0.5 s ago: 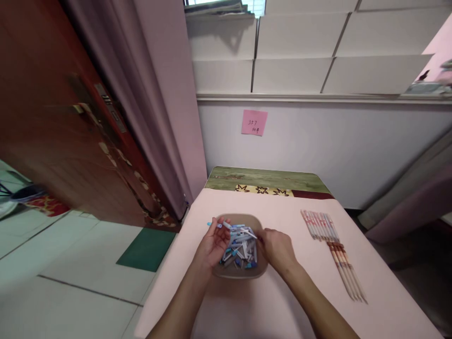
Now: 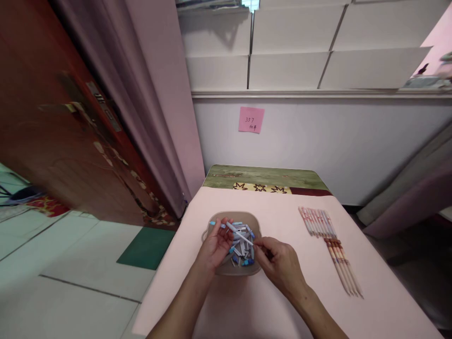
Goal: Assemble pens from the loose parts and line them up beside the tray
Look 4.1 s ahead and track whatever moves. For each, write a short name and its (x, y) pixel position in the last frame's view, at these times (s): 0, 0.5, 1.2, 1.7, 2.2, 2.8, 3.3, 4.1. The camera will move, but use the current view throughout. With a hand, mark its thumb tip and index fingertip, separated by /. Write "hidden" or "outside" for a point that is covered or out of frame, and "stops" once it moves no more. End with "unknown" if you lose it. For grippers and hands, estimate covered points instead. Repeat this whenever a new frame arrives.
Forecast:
pale blue pen barrel: (232, 229) (231, 228) (239, 233) (239, 235) (242, 237) (262, 226) (263, 224) (241, 242)
light blue pen grip section: (216, 224) (216, 225) (224, 232) (225, 233) (224, 233) (228, 235) (233, 235) (226, 230)
thin white pen refill: (245, 239) (266, 227) (262, 237) (252, 241) hidden hidden hidden hidden
left hand: (221, 221)/(226, 221) (221, 221)/(225, 221) (229, 227)/(233, 227) (230, 228)/(234, 228) (230, 228)/(235, 229) (233, 229)/(239, 230) (237, 229)/(243, 230) (233, 228)/(236, 231)
right hand: (257, 248)/(252, 249) (261, 238)/(259, 240) (254, 240)/(252, 238) (249, 242)/(244, 237) (248, 243)/(247, 228) (259, 229)/(258, 226) (262, 223)/(261, 223) (247, 248)/(243, 243)

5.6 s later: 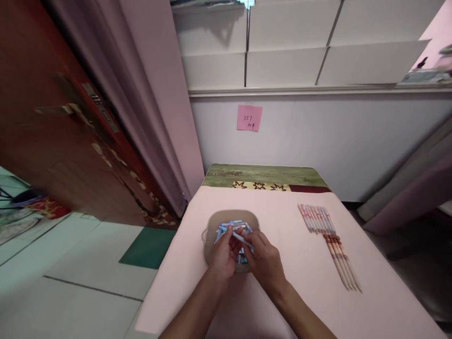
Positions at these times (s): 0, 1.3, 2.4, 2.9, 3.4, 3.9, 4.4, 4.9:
pale blue pen barrel: (243, 240) (240, 237) (240, 238) (244, 237) (245, 238) (259, 225) (264, 236) (259, 238)
light blue pen grip section: (225, 228) (223, 226) (225, 226) (230, 222) (232, 222) (254, 209) (259, 217) (252, 221)
left hand: (233, 226)/(236, 228) (231, 225)/(233, 226) (236, 226)/(236, 227) (241, 229)/(242, 229) (242, 230)/(244, 230) (226, 221)/(224, 219) (241, 255)/(242, 255) (244, 253)/(243, 252)
right hand: (249, 244)/(244, 241) (248, 239)/(251, 244) (247, 241)/(251, 252) (249, 242)/(247, 237) (247, 242)/(243, 244) (261, 234)/(257, 233) (264, 239)/(262, 241) (261, 244)/(259, 246)

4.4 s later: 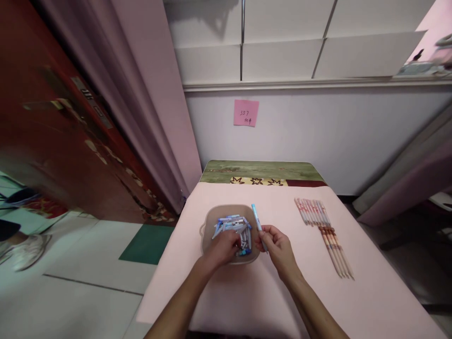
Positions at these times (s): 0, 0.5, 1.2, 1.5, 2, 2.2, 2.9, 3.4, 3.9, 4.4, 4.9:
pale blue pen barrel: (260, 229) (255, 231) (247, 238) (247, 238) (248, 239) (248, 239) (250, 240) (251, 241) (253, 242) (305, 234) (327, 247)
light blue pen grip section: (255, 211) (248, 215) (236, 219) (236, 220) (238, 220) (238, 220) (239, 222) (240, 223) (242, 225) (299, 216) (319, 231)
left hand: (238, 248)/(239, 248) (241, 246)/(240, 245) (230, 210)/(231, 211) (231, 211)/(230, 213) (235, 212)/(232, 213) (236, 211)/(233, 213) (236, 214)/(233, 216) (239, 215)/(233, 216) (243, 217)/(237, 218) (244, 232)/(240, 231) (233, 244)/(231, 241)
right hand: (260, 232)/(258, 233) (256, 236)/(255, 239) (248, 243)/(247, 245) (248, 243)/(247, 246) (249, 245)/(247, 243) (249, 246)/(247, 245) (251, 247)/(249, 248) (252, 249)/(250, 247) (254, 249)/(256, 250) (307, 243)/(308, 244) (331, 253)/(329, 254)

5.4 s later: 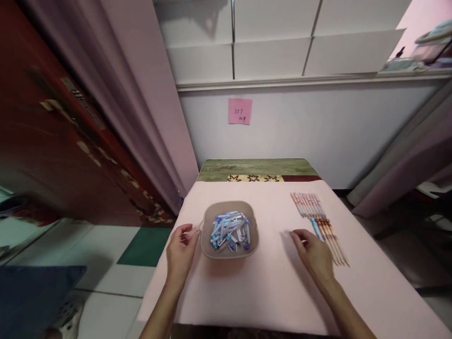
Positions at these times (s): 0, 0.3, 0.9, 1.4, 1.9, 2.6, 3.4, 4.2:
beige plastic tray of pen parts: (230, 230) (227, 231) (220, 239) stops
pale lavender pen barrel: hidden hidden hidden hidden hidden (213, 224) (215, 225) (231, 240)
left hand: (199, 232)/(192, 227) (201, 238)/(197, 226) (216, 235)/(217, 230) (210, 237)/(214, 237) (214, 238)/(217, 239) (220, 232)/(217, 235) (216, 235)/(216, 229) (217, 241)/(216, 235)
right hand: (292, 234)/(293, 235) (250, 238)/(251, 228) (255, 245)/(251, 242) (257, 245)/(253, 241) (256, 245)/(252, 242) (256, 246)/(252, 243) (258, 247)/(254, 243) (241, 250)/(237, 244)

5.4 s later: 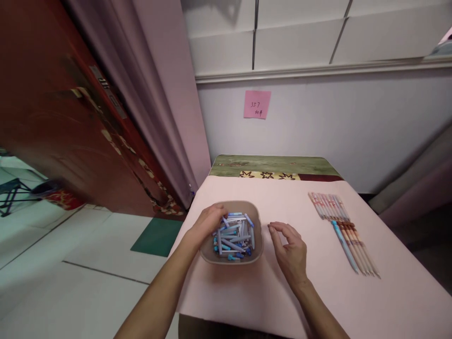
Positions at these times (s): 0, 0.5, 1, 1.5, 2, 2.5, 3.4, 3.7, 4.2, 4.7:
beige plastic tray of pen parts: hidden (232, 232) (232, 232) (230, 231) (245, 222) stops
purple and white pen grip section: hidden hidden hidden (204, 221) (218, 209) (220, 202) (217, 204) (214, 206) (218, 205) (213, 203)
right hand: (273, 230)/(270, 229) (274, 230)/(270, 229) (273, 231)/(269, 230) (253, 230)/(247, 223) (273, 219)/(267, 207) (242, 222)/(239, 214) (247, 227)/(243, 228) (258, 209)/(257, 213) (259, 211)/(255, 213) (233, 214)/(232, 213)

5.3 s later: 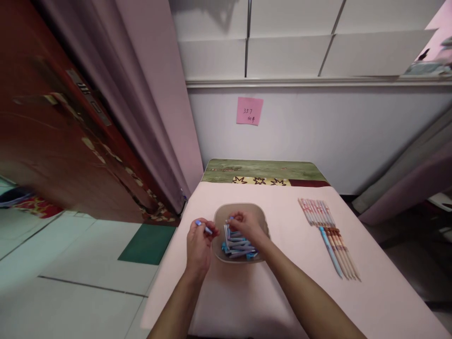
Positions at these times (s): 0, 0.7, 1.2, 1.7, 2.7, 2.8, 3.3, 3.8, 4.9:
purple and white pen grip section: (203, 227) (236, 230) (226, 229) (231, 230) (236, 229) (236, 229) (239, 231) (216, 220) (220, 223)
small purple pen tip: (231, 219) (252, 226) (260, 221) (244, 226) hidden hidden hidden hidden hidden
left hand: (208, 221)/(207, 222) (245, 230)/(245, 232) (235, 227)/(235, 230) (244, 227)/(241, 231) (232, 226)/(233, 226) (233, 227)/(234, 226) (238, 229)/(240, 230) (215, 218)/(216, 217) (217, 220)/(219, 221)
right hand: (230, 221)/(229, 220) (250, 229)/(250, 223) (258, 224)/(257, 218) (245, 229)/(242, 226) (245, 235)/(243, 234) (245, 235)/(243, 234) (245, 235)/(246, 231) (264, 224)/(263, 224) (253, 216)/(249, 217)

